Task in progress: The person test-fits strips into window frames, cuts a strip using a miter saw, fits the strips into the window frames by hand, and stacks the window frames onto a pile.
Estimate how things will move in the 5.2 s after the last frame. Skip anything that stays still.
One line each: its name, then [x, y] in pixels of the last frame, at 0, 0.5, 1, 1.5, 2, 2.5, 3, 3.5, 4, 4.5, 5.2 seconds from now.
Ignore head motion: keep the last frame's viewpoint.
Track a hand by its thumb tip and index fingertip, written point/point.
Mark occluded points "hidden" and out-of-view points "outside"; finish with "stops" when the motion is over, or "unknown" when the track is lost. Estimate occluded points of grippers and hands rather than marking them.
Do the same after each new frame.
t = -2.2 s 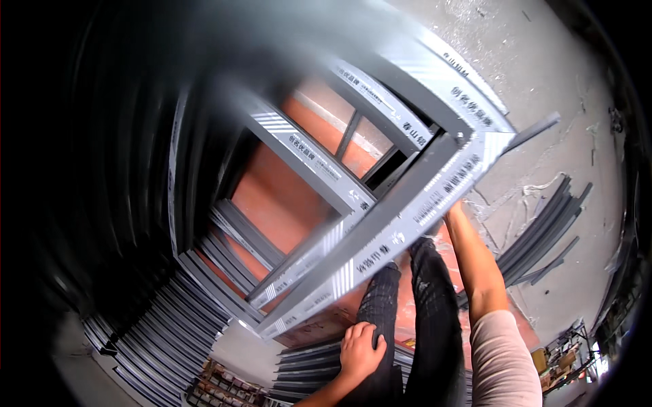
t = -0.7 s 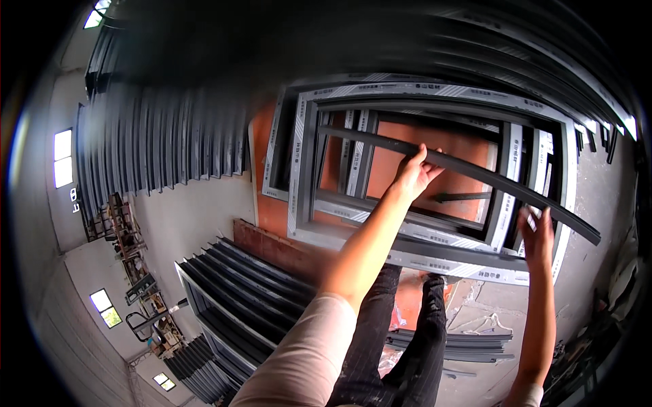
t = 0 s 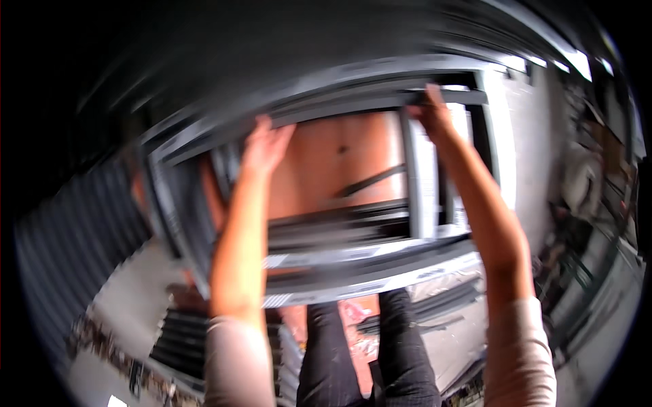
long dark gray strip: [326, 106] [353, 90] [364, 85] [376, 238] [402, 252] [404, 251] [403, 250] [391, 260] [395, 259] [391, 262] [377, 266]
left hand: [268, 110]/[282, 105] [261, 99]/[274, 100] [259, 94]/[274, 101] [347, 224]/[338, 218] [383, 266]/[376, 260] [380, 261]/[374, 262] [384, 258]/[377, 259] [366, 283]/[367, 256] [364, 281]/[367, 258] [368, 282]/[369, 258] [363, 282]/[361, 263]
right hand: [437, 86]/[424, 98] [426, 64]/[415, 76] [442, 64]/[437, 76] [411, 236]/[417, 225] [417, 258]/[427, 253] [418, 262]/[427, 257] [421, 255]/[433, 252] [429, 240]/[439, 249] [428, 239]/[439, 249] [427, 249]/[438, 251] [424, 257]/[438, 251]

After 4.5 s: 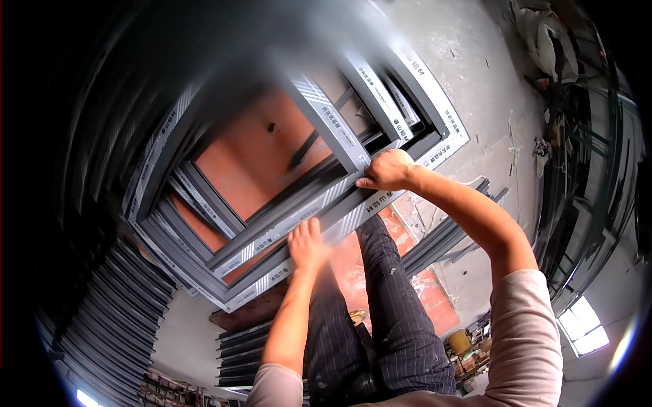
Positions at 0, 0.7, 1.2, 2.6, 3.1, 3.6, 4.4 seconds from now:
long dark gray strip: [336, 213] [324, 222] [317, 225] [283, 247] [325, 219] [342, 201] [344, 176]
left hand: [330, 240]/[313, 218] [326, 242]/[311, 226] [338, 235]/[319, 215] [259, 278]/[251, 270] [269, 288]/[245, 274] [414, 149]/[401, 146] [405, 157]/[385, 154]
right hand: [361, 183]/[380, 179] [358, 193]/[375, 179] [374, 174]/[384, 168] [280, 253]/[288, 239] [301, 280]/[300, 274] [378, 258]/[380, 258] [365, 254]/[364, 255]

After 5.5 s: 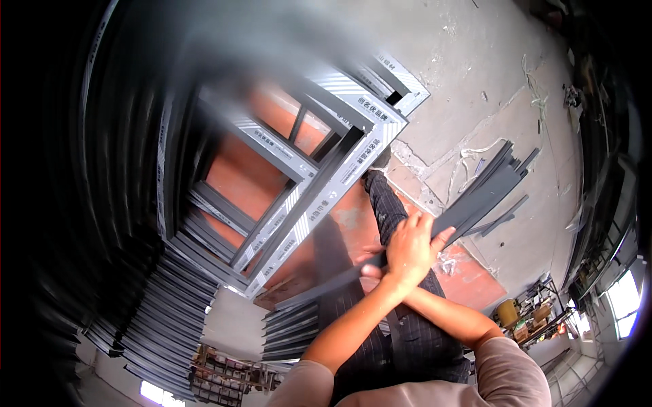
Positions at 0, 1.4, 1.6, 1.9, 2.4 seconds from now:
long dark gray strip: [397, 256] [332, 188] stops
left hand: [446, 234]/[426, 223] [404, 287]/[386, 285] [406, 283]/[388, 283] [446, 278]/[425, 264] [464, 229]/[454, 217]
right hand: [360, 277]/[359, 247] [448, 259]/[454, 240] [466, 285]/[474, 257] [485, 243]/[486, 220] [518, 227]/[519, 226]

